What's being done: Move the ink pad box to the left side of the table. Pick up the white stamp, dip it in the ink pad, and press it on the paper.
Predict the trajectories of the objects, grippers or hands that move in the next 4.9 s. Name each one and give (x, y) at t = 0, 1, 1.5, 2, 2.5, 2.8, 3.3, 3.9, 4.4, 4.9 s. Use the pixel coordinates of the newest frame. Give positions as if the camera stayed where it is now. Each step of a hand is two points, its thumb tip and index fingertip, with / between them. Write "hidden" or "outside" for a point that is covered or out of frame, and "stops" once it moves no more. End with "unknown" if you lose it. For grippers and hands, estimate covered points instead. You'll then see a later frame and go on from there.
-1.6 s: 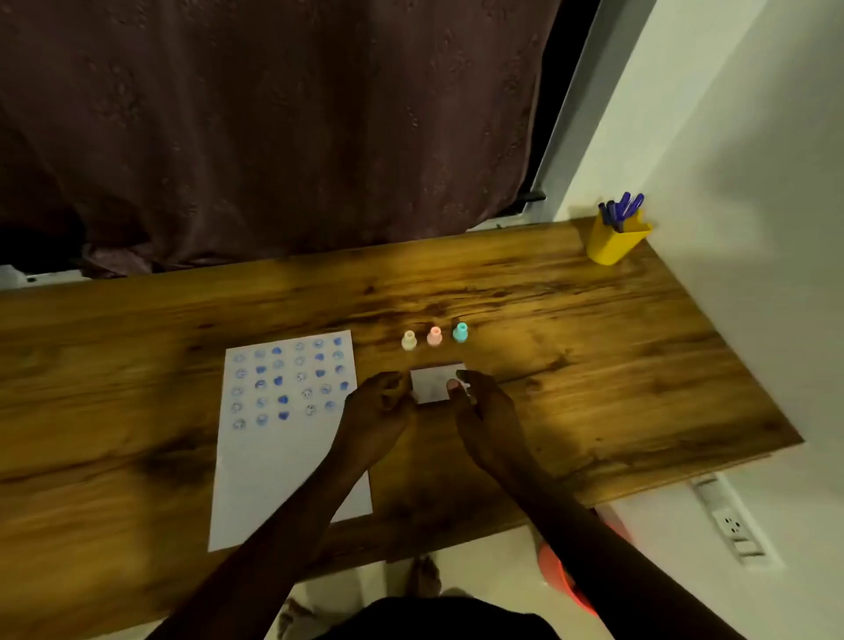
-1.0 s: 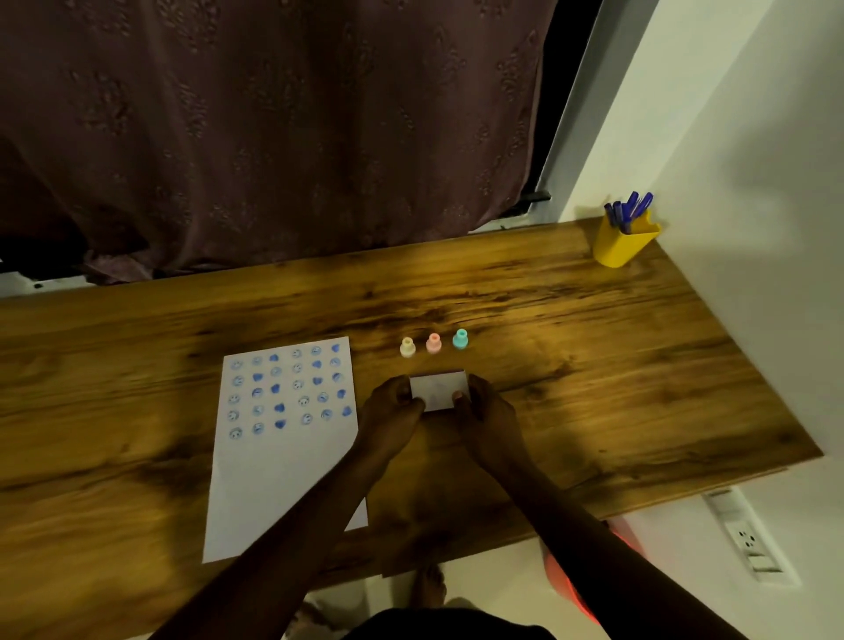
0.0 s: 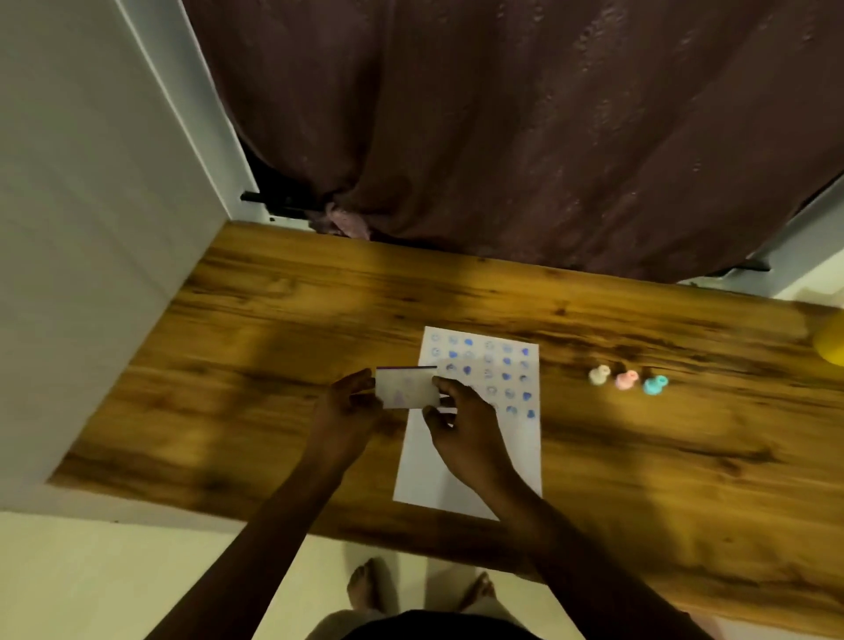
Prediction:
ink pad box with white lid: (406, 387) (340, 414) (339, 411) (348, 398) (352, 398) (351, 400) (352, 393) stops
white stamp: (600, 375) (600, 375) (600, 375) (600, 375) (600, 375) (600, 375) (600, 375) (600, 375) (595, 373) (525, 375)
left hand: (379, 407)/(385, 374) (313, 434)/(324, 399) (319, 426)/(322, 398) (321, 422)/(329, 391) (322, 427)/(329, 394) (321, 431)/(330, 397) (393, 399)/(389, 370) (527, 423)/(520, 396) (539, 417)/(528, 391) (518, 387)/(512, 361)
right hand: (424, 413)/(435, 378) (360, 434)/(350, 400) (356, 404)/(349, 391) (364, 376)/(361, 365) (367, 388)/(361, 356) (368, 388)/(362, 354) (453, 359)/(455, 336) (611, 387)/(605, 351) (607, 373)/(609, 363) (541, 374)/(535, 374)

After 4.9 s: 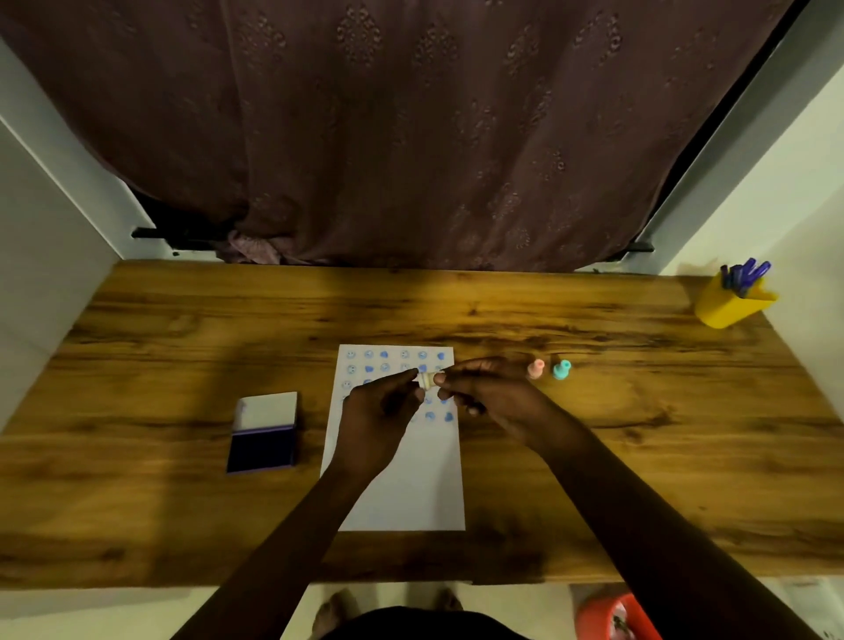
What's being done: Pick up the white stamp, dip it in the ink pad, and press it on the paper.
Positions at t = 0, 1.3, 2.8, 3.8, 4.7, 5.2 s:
white stamp: (430, 380) (272, 444) (350, 427) (348, 427) (410, 427) (481, 441)
white stamp cap: (422, 381) (194, 429) (249, 425) (270, 412) (397, 428) (470, 441)
left hand: (420, 393)/(414, 369) (193, 434)/(197, 429) (249, 431)/(251, 420) (267, 419)/(271, 411) (392, 433)/(394, 405) (466, 448)/(474, 422)
right hand: (438, 377)/(435, 378) (264, 447)/(269, 430) (339, 430)/(348, 419) (336, 431)/(349, 418) (409, 433)/(407, 419) (481, 440)/(478, 442)

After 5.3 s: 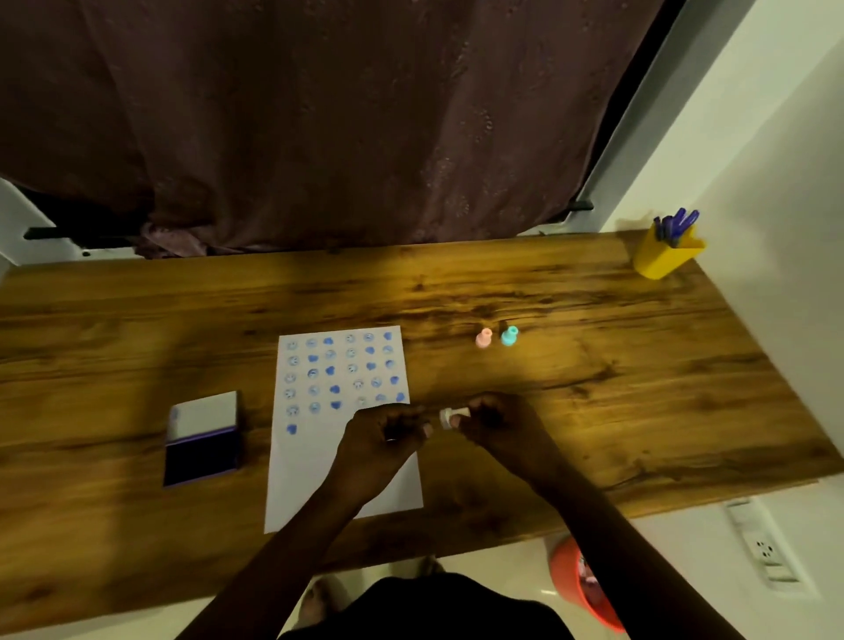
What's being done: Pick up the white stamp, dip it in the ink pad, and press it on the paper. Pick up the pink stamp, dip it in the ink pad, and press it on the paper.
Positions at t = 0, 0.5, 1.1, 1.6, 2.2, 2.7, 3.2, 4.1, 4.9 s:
white stamp: (454, 417) (511, 412) stops
pink stamp: (484, 338) (484, 338) (484, 338) (458, 336) (331, 406) (244, 436) (222, 447) (231, 420) (457, 443)
pink stamp cap: hidden hidden hidden hidden (319, 411) (172, 452) (111, 475) (180, 462) (362, 452)
left hand: (431, 428)/(435, 403) (447, 422)/(449, 410) (435, 420)/(435, 407) (405, 419)/(403, 401) (319, 419)/(307, 387) (173, 454)/(177, 446) (114, 477)/(119, 476) (178, 467)/(178, 454) (365, 454)/(356, 438)
right hand: (453, 418)/(463, 424) (512, 410)/(511, 411) (491, 340)/(494, 324) (460, 331)/(472, 337) (327, 400)/(332, 402) (223, 440)/(234, 429) (215, 456)/(214, 441) (209, 429)/(230, 424) (449, 442)/(455, 452)

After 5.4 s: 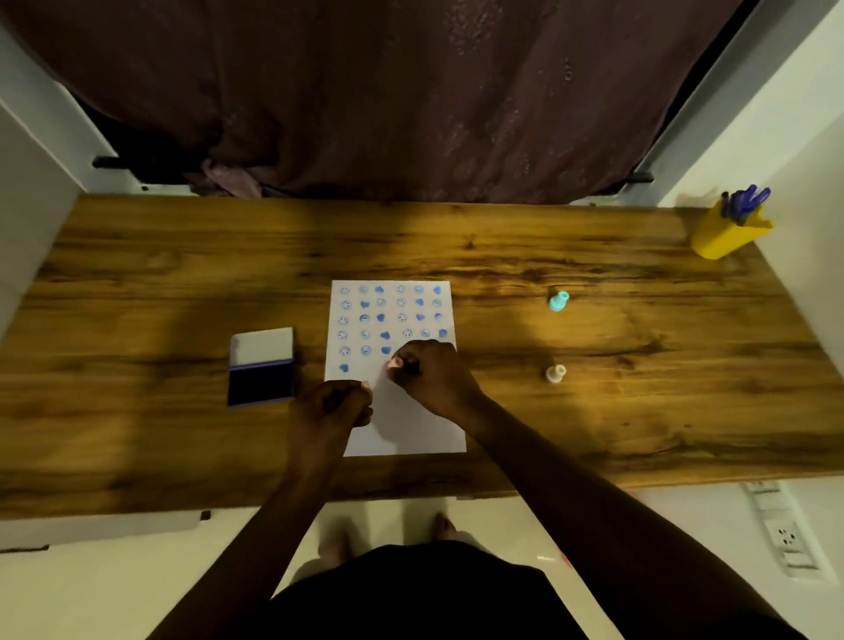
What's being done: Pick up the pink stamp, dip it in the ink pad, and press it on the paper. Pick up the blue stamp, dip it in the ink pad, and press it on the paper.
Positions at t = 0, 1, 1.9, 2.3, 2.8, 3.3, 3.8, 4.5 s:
pink stamp: (396, 364) (365, 361) (447, 383) (495, 397) (570, 402) stops
blue stamp: (558, 301) (558, 301) (558, 301) (558, 301) (558, 301) (558, 301) (561, 300) (517, 296)
pink stamp cap: (367, 388) (334, 378) (434, 383) (487, 395) hidden hidden hidden hidden
left hand: (364, 387)/(362, 384) (331, 378)/(330, 379) (430, 389)/(436, 361) (489, 399)/(493, 381) (503, 401)/(508, 389) (524, 387)/(520, 375) (500, 381)/(503, 365) (484, 346)/(485, 320)
right hand: (391, 364)/(397, 362) (362, 368)/(369, 351) (446, 386)/(445, 377) (502, 392)/(493, 398) (575, 400)/(574, 403) (561, 394)/(571, 390) (563, 305)/(576, 294) (532, 287)/(531, 298)

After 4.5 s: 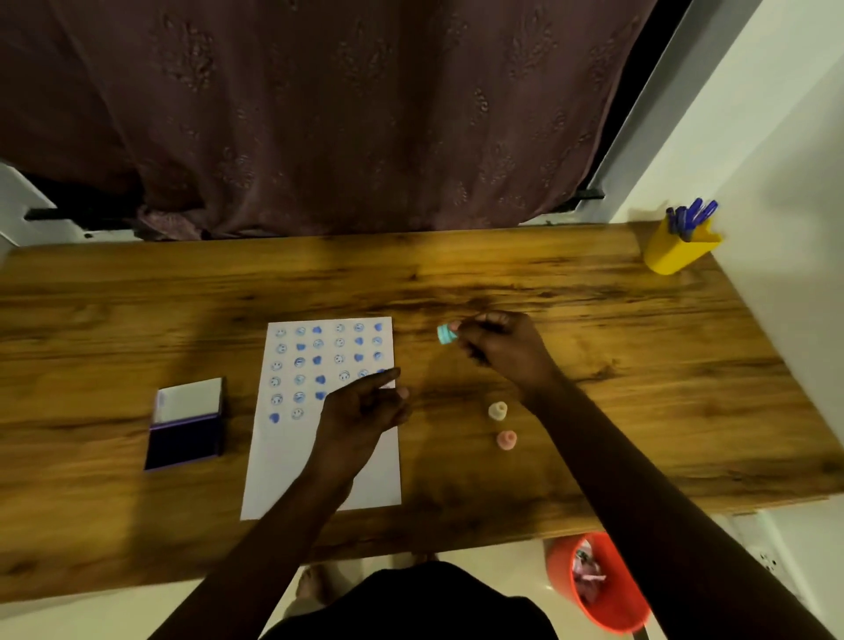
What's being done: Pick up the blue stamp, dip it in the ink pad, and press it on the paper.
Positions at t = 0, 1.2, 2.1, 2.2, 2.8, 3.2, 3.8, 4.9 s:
blue stamp: (448, 333) (237, 413) (209, 429) (207, 430) (209, 400) (331, 408) (323, 410) (354, 454)
blue stamp cap: (442, 334) (162, 445) (89, 474) (89, 471) (127, 463) (177, 475) (194, 467) (314, 471)
left hand: (404, 394)/(403, 366) (153, 449)/(158, 427) (81, 477)/(93, 471) (83, 474)/(89, 461) (119, 468)/(127, 450) (181, 473)/(169, 465) (198, 466)/(188, 460) (310, 474)/(310, 457)
right hand: (456, 326)/(459, 336) (226, 422)/(226, 402) (201, 450)/(202, 422) (202, 450)/(202, 421) (191, 413)/(210, 404) (319, 411)/(331, 408) (309, 416)/(324, 404) (346, 461)/(349, 450)

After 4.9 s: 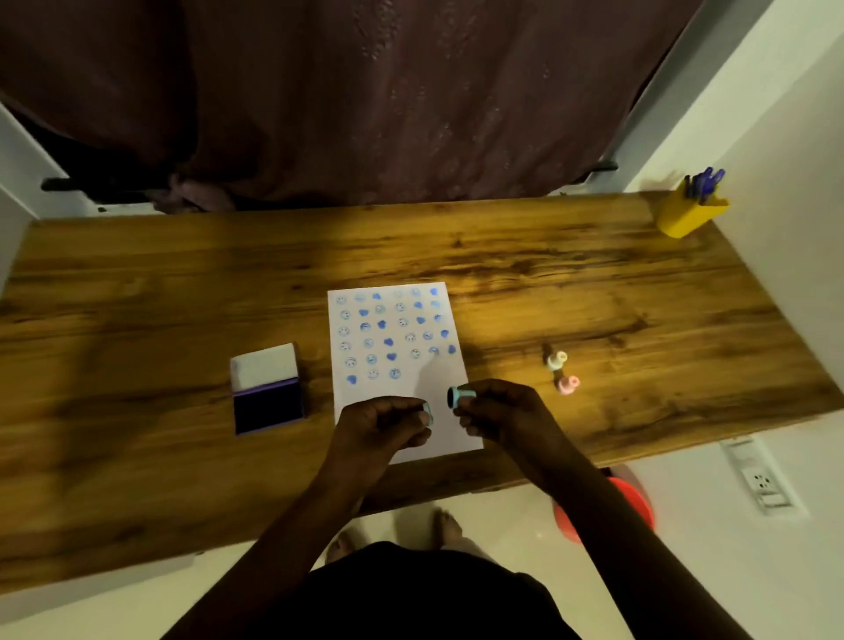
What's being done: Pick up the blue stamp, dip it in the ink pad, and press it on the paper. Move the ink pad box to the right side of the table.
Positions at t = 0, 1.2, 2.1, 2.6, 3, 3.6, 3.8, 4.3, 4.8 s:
blue stamp: (460, 396) (564, 431) (578, 412) stops
blue stamp cap: (427, 413) (559, 430) hidden hidden hidden hidden hidden hidden hidden
left hand: (422, 417)/(424, 400) (564, 434)/(556, 416) (534, 412)/(533, 399) (503, 401)/(504, 387) (408, 383)/(406, 368) (229, 399)/(232, 390) (222, 401)/(230, 388) (231, 391)/(232, 400) (220, 394)/(230, 381)
right hand: (461, 400)/(454, 394) (580, 427)/(567, 415) (580, 412)/(582, 408) (578, 377)/(579, 365) (469, 346)/(464, 344) (314, 356)/(319, 360) (296, 358)/(305, 363) (288, 367)/(299, 365) (295, 376)/(294, 368)

